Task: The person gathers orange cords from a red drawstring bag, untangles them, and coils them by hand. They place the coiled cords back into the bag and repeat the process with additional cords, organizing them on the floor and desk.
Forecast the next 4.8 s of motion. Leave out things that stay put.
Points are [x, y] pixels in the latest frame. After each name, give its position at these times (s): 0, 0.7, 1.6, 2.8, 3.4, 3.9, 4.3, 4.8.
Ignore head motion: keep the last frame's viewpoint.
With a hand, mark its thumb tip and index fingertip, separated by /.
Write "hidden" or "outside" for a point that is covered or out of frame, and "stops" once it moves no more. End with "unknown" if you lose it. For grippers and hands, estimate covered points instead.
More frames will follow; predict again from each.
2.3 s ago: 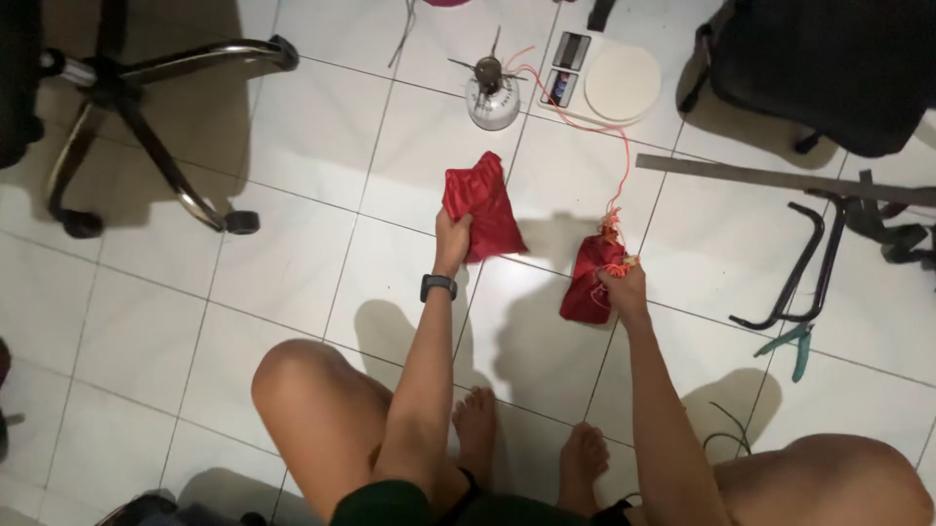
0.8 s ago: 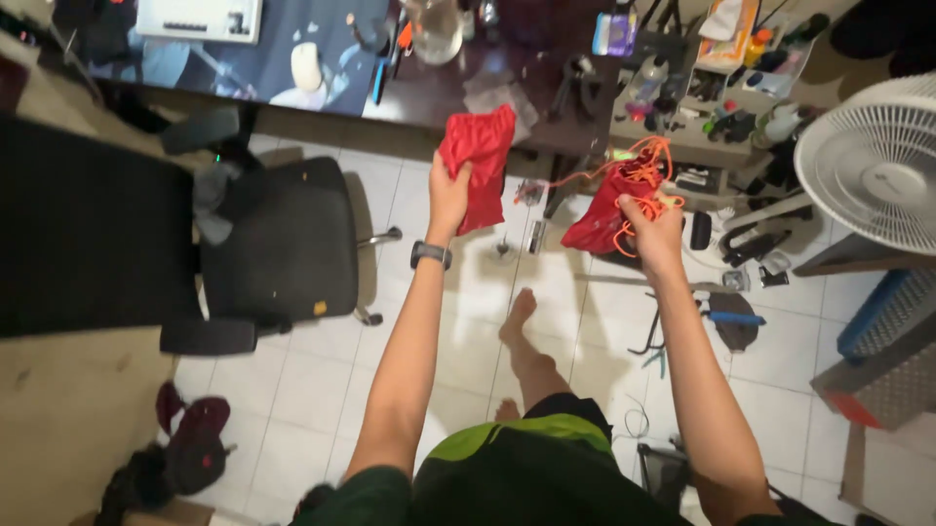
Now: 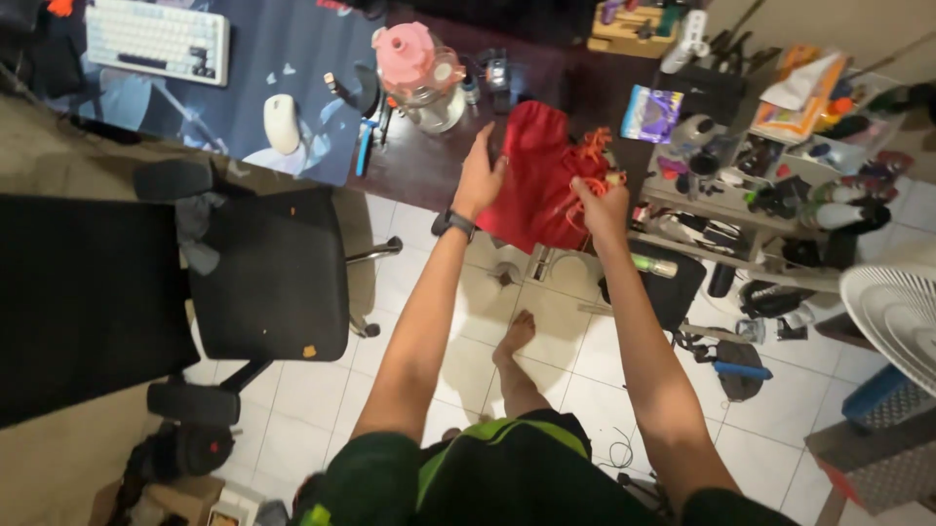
larger red fabric bag: [524, 172] [461, 234] stops
smaller red drawstring bag: [567, 202] [508, 220] stops
long orange cord: [589, 197] [527, 260] [127, 124] [299, 214] [132, 216] [51, 171] [115, 237] [63, 273]
left hand: [503, 157]/[490, 123] [432, 262]/[447, 252] [204, 212]/[228, 210] [144, 217]/[184, 217] [78, 177]/[113, 173] outside [3, 241]/[38, 229] [35, 286]/[40, 254]
right hand: [576, 181]/[580, 182] [523, 229]/[513, 239] [103, 85]/[120, 104] [357, 219]/[362, 187] [191, 224]/[190, 178] [264, 195]/[273, 190] [139, 249]/[129, 238] [95, 274]/[81, 264]

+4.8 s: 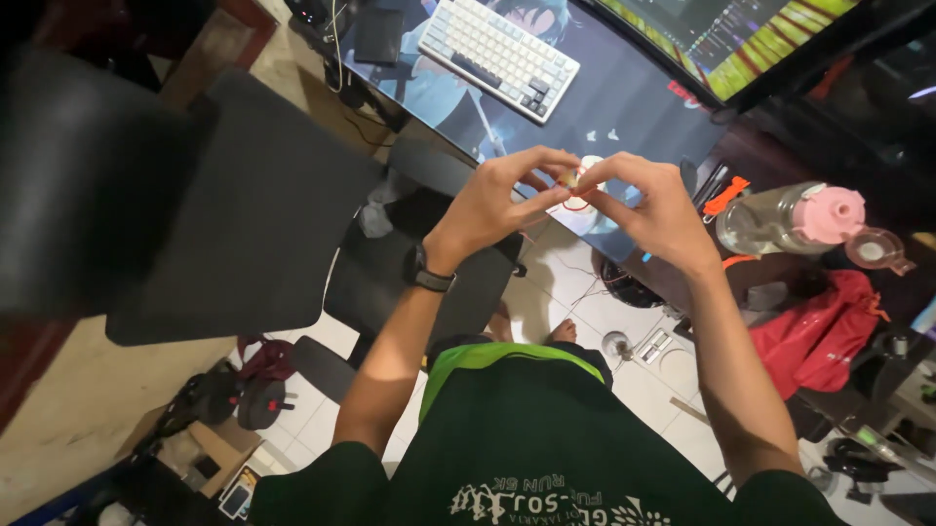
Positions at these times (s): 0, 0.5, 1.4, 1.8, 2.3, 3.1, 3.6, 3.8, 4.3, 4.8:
long orange cord: [572, 187] [567, 204] [624, 265] [628, 250] [557, 206] [510, 154] [505, 146] stops
white computer mouse: [589, 168] [589, 168] [589, 168] [589, 168] [589, 168] [602, 83] [594, 96] stops
left hand: [567, 193]/[573, 162] [547, 187]/[551, 182] [616, 265]/[614, 264] [609, 230]/[609, 202] [487, 128]/[493, 133] [504, 162]/[509, 162] [505, 146]/[513, 146] stops
right hand: [584, 198]/[580, 183] [604, 266]/[600, 253] [632, 260]/[636, 253] [646, 226]/[646, 217] [603, 242]/[596, 235] [588, 126]/[608, 89] [585, 135]/[596, 97] [585, 136]/[595, 98] [586, 135]/[597, 98] [589, 126]/[598, 93]

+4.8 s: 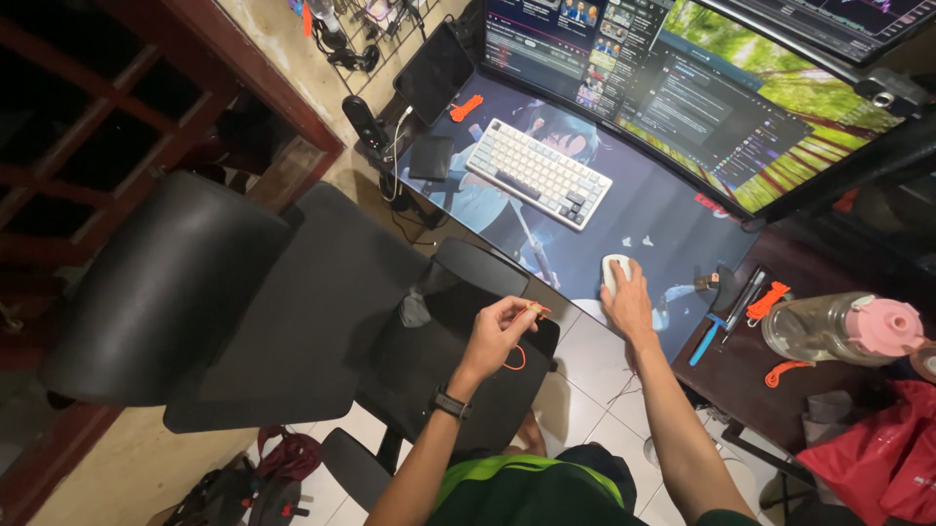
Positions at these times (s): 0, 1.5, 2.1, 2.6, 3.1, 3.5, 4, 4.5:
long orange cord: [534, 311] [530, 325] [528, 325] [527, 325] [527, 334] [589, 391] outside outside
white computer mouse: [616, 273] [620, 278] [622, 276] [631, 275] [601, 293] stops
left hand: [532, 312]/[539, 311] [527, 322]/[536, 319] [524, 325]/[531, 323] [523, 326]/[530, 324] [522, 328]/[534, 323] [571, 392]/[573, 388] outside/[662, 523] outside
right hand: [603, 288]/[612, 261] [608, 295]/[615, 266] [613, 293]/[619, 264] [618, 291]/[628, 262] [542, 339]/[534, 318] [605, 395]/[600, 390] outside outside

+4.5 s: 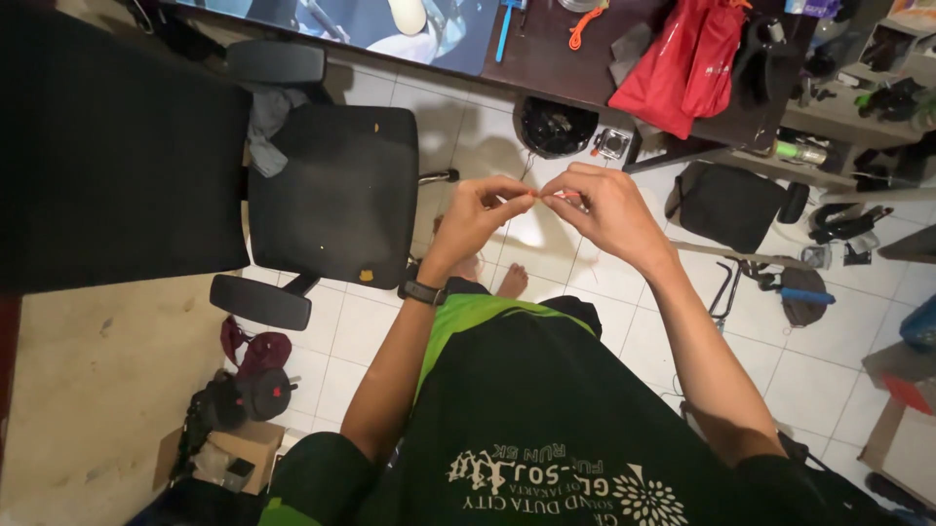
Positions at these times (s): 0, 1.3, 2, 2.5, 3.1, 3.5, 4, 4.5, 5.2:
long orange cord: [538, 196] [557, 222] [588, 239] [619, 255] [534, 232] [624, 281] [622, 274] [608, 276] [603, 245]
left hand: [529, 202]/[533, 195] [557, 217]/[561, 211] [457, 237]/[462, 236] [414, 193]/[416, 191] [484, 193]/[490, 189] [608, 278]/[615, 273] [620, 275]/[625, 271] [604, 280]/[602, 273] [609, 234]/[634, 229]
right hand: [548, 202]/[546, 194] [573, 224]/[570, 214] [776, 254]/[777, 251] outside [841, 357]/[848, 322] [662, 289]/[655, 283] [620, 292]/[616, 266] [621, 276]/[623, 270] [619, 291]/[602, 280]

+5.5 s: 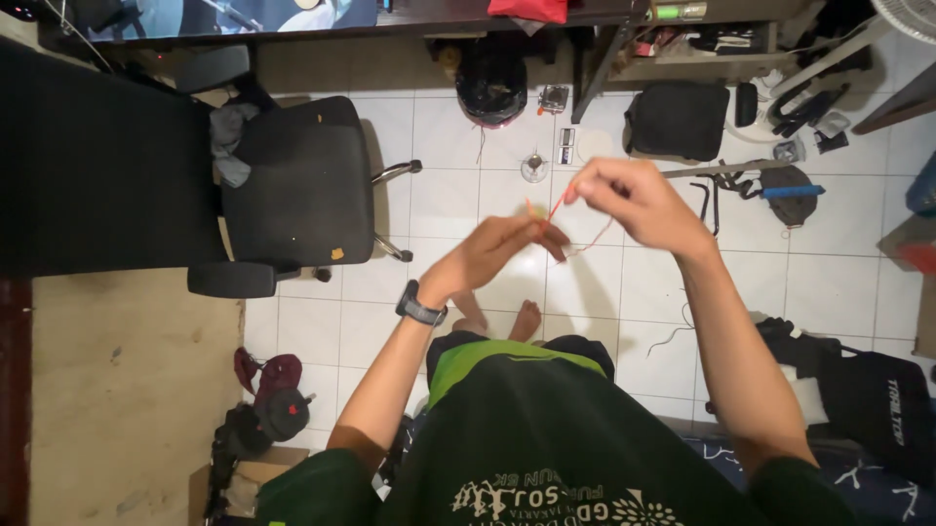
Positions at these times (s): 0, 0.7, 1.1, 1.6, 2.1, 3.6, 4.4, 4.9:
long orange cord: [550, 216] [498, 185] [519, 197] [485, 165] [473, 185] [459, 202] [474, 203] [443, 197]
left hand: [541, 226]/[561, 233] [480, 186]/[529, 175] [515, 202]/[534, 195] [485, 177]/[513, 155] [458, 195]/[493, 183] [431, 210]/[451, 235] [440, 193]/[475, 205] [371, 175]/[404, 163]
right hand: [579, 187]/[572, 202] [530, 205]/[517, 203] [549, 196]/[543, 204] [520, 224]/[510, 227] [516, 218]/[505, 217] [484, 224]/[473, 219] [505, 198]/[497, 185] [641, 146]/[646, 152]

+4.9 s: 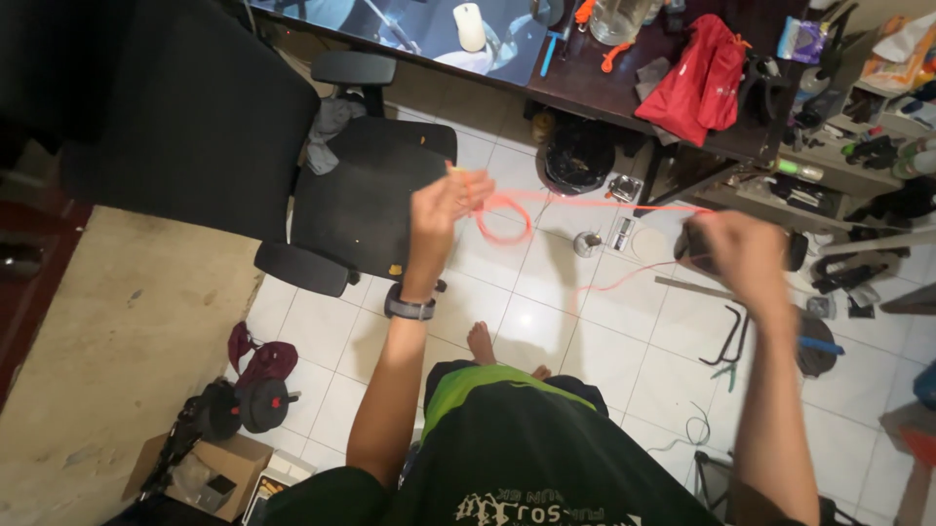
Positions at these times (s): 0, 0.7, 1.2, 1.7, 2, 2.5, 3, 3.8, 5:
long orange cord: [506, 216] [560, 232] [552, 212] [562, 285] [453, 207] [517, 253] [497, 193] [511, 238] [516, 220]
left hand: [453, 174]/[482, 175] [538, 245]/[557, 272] [558, 223]/[577, 208] [544, 295]/[562, 318] [422, 197]/[451, 189] [512, 252]/[540, 271] [491, 196]/[511, 192] [505, 239]/[520, 255] [512, 223]/[518, 240]
right hand: [701, 224]/[703, 232] [587, 248]/[573, 253] [557, 260]/[548, 260] [586, 235]/[586, 243] [564, 252]/[555, 267] [539, 194]/[537, 210] [515, 252]/[511, 258] [529, 246]/[524, 256] [532, 236]/[527, 244]

